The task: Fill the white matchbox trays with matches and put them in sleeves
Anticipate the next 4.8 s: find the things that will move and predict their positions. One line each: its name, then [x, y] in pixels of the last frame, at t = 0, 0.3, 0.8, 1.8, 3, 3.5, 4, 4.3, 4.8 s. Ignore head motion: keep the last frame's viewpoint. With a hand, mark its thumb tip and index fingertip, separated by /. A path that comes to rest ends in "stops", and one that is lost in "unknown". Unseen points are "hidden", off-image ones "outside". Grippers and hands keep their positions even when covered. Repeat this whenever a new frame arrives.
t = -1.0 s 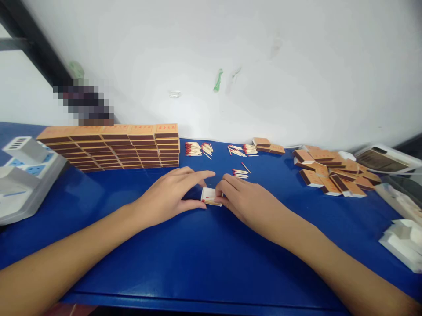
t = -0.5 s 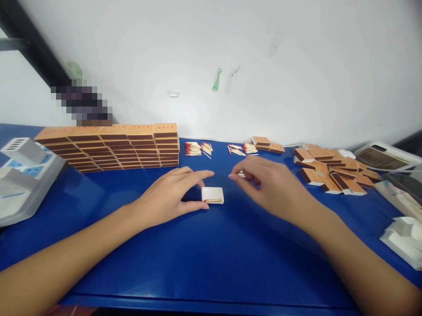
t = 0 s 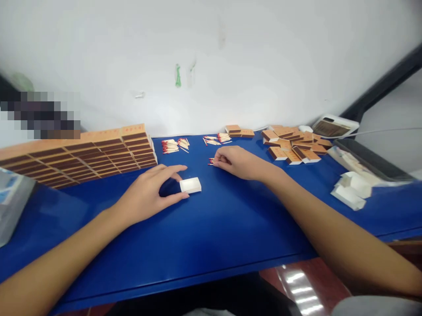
small bunch of red-tipped matches: [214, 164] [213, 162] [193, 187] hidden hidden hidden hidden hidden hidden
small bunch of red-tipped matches: [214, 161] [214, 161] [214, 161] [214, 161] [214, 161] [214, 161] [213, 163] [213, 162] [190, 186]
right hand: [216, 163]/[220, 167] [212, 161]/[221, 166] [196, 183]/[197, 187] [219, 164]/[223, 169] [206, 171]/[209, 174] [214, 166]/[215, 170] [214, 164]/[221, 167] [215, 160]/[221, 166] [197, 184]/[200, 188]

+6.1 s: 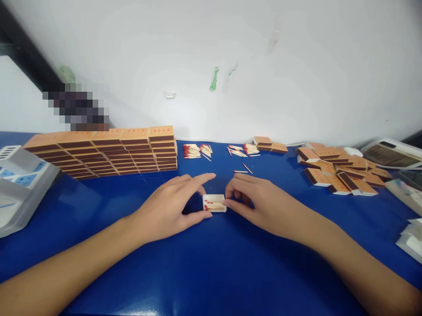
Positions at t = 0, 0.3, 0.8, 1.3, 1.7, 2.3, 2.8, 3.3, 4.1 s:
red-tipped match: [241, 172] [241, 172] [238, 172] [236, 172] [215, 201] hidden hidden hidden hidden
red-tipped match: [247, 168] [247, 168] [247, 168] [247, 168] [247, 168] [242, 170] [214, 202] hidden hidden
red-tipped match: hidden hidden hidden hidden [256, 156] [256, 156] [256, 156] [255, 158] [212, 199]
right hand: [228, 199]/[231, 202] [223, 202]/[227, 207] [228, 187]/[228, 190] [240, 173]/[243, 177] [223, 196]/[222, 199] [243, 172]/[248, 177] [221, 198]/[219, 201] [259, 158]/[259, 159] [227, 179]/[227, 184]

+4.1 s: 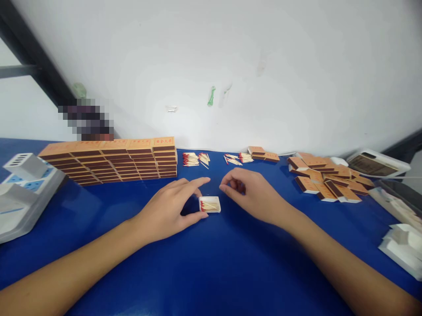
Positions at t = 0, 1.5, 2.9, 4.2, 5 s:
white matchbox tray: [210, 205] [208, 205] [209, 205] [203, 188] [202, 194]
red-tipped match: hidden hidden [219, 165] [205, 168] [204, 194]
left hand: [204, 213]/[211, 179] [205, 215]/[210, 181] [205, 212]/[211, 179] [198, 197]/[198, 167] [199, 200]/[199, 173]
right hand: [224, 186]/[224, 190] [216, 160]/[221, 162] [222, 167]/[224, 166] [211, 172]/[209, 174] [210, 190]/[212, 195]

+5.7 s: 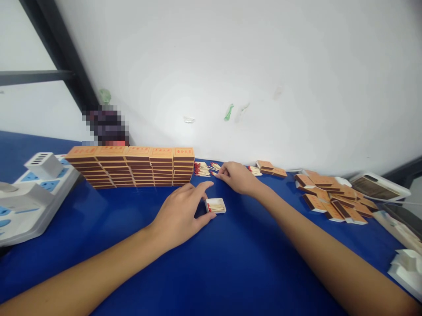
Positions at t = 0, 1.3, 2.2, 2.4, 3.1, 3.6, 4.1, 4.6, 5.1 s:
white matchbox tray: [216, 206] [222, 212] [221, 213] [221, 212] [222, 213] [220, 212] [221, 211] [222, 212] [219, 209]
small bunch of red-tipped matches: [216, 169] [223, 211] [221, 212] [222, 212] [222, 212] hidden hidden hidden hidden
red-tipped match: hidden [229, 186] [229, 186] [229, 186] [229, 186] [227, 189] [221, 210] hidden hidden
red-tipped match: hidden [229, 183] [229, 183] [229, 183] [229, 183] [229, 183] [229, 183] [229, 183] [224, 199]
left hand: [211, 212]/[214, 185] [215, 219]/[222, 188] [216, 219]/[223, 188] [215, 219]/[223, 188] [215, 219]/[222, 188] [214, 218]/[221, 188] [215, 219]/[221, 187] [215, 219]/[223, 188] [214, 216]/[219, 185]
right hand: [217, 175]/[221, 178] [228, 209]/[227, 212] [225, 211]/[222, 212] [230, 210]/[226, 212] [228, 208]/[226, 210] [232, 188]/[233, 191] [227, 207]/[226, 212] [232, 196]/[229, 197] [227, 197]/[229, 200]

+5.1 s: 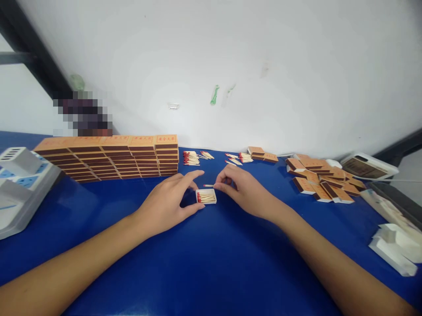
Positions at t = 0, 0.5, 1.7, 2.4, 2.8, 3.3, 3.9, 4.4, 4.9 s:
white matchbox tray: [206, 197] [207, 198] [209, 199] [209, 201] [209, 201] [209, 201] [210, 205] [210, 204] [209, 202]
red-tipped match: [230, 162] [230, 163] [232, 172] hidden hidden hidden hidden hidden hidden
red-tipped match: hidden hidden [230, 168] [230, 168] [228, 173] [209, 200] hidden hidden hidden
red-tipped match: hidden hidden hidden hidden hidden [236, 159] [236, 162] [230, 180] [214, 193]
left hand: [201, 204]/[205, 173] [202, 205]/[207, 174] [203, 207]/[209, 175] [203, 209]/[208, 177] stops
right hand: [215, 184]/[216, 188] [233, 163]/[234, 164] [233, 173]/[232, 172] [222, 182]/[223, 186] [228, 172]/[231, 175] [217, 198]/[215, 201] [239, 163]/[239, 163] [234, 180]/[239, 185] [220, 194]/[224, 198]

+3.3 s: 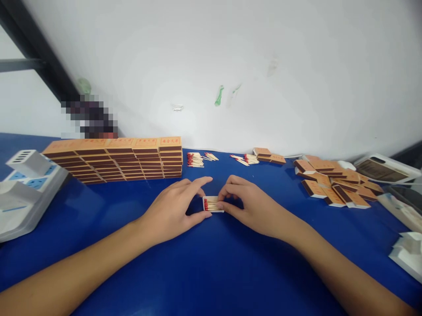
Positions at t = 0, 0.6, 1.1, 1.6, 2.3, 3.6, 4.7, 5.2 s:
red-tipped match: [242, 162] [242, 163] [235, 182] [219, 196] [214, 206] hidden hidden hidden
red-tipped match: hidden hidden [234, 180] [233, 184] [233, 184] [233, 184] [228, 193] [211, 206]
right hand: [221, 201]/[220, 204] [245, 165]/[244, 164] [239, 182]/[244, 187] [225, 197]/[229, 201] [223, 206]/[223, 208] [242, 165]/[240, 164] [227, 192]/[231, 197] [216, 201]/[222, 208]

